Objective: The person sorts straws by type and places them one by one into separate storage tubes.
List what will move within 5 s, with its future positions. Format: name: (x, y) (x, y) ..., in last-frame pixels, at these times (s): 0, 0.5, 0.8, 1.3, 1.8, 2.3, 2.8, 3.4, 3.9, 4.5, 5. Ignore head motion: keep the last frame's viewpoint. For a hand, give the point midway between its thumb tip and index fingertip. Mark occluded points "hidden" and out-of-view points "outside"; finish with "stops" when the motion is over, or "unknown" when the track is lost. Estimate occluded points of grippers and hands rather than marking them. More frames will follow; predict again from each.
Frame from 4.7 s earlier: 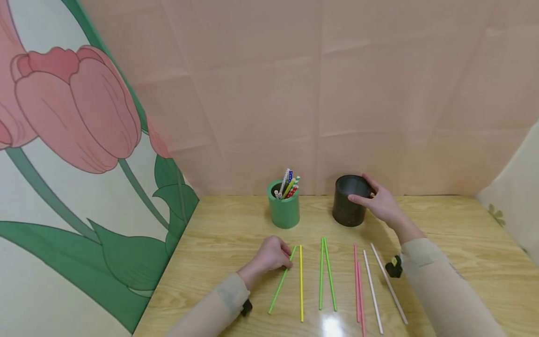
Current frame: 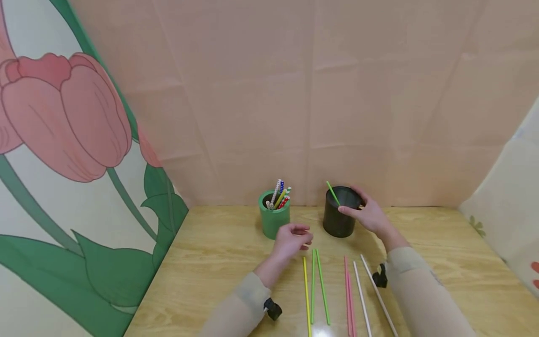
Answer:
yellow straw: (307, 297) (307, 297) (307, 297) (307, 297) (307, 297) (307, 297) (307, 297) (294, 294) (290, 291) (284, 285) (284, 281)
left hand: (322, 233) (312, 262) (311, 266) (313, 269) (314, 271) (314, 273) (313, 273) (310, 276) (307, 276) (305, 275) (305, 269)

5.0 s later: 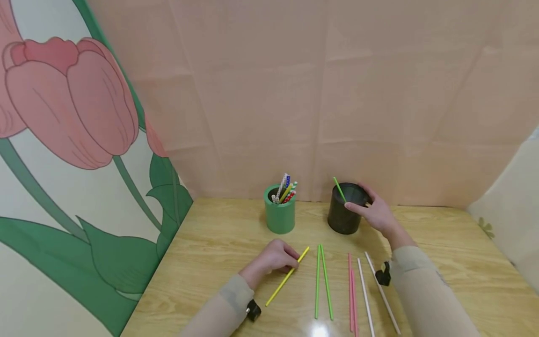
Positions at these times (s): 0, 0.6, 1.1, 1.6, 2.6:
yellow straw: (288, 276) (294, 259) (314, 233) (321, 185) (332, 186)
left hand: (309, 265) (312, 243) (323, 220) (324, 177) (342, 182)

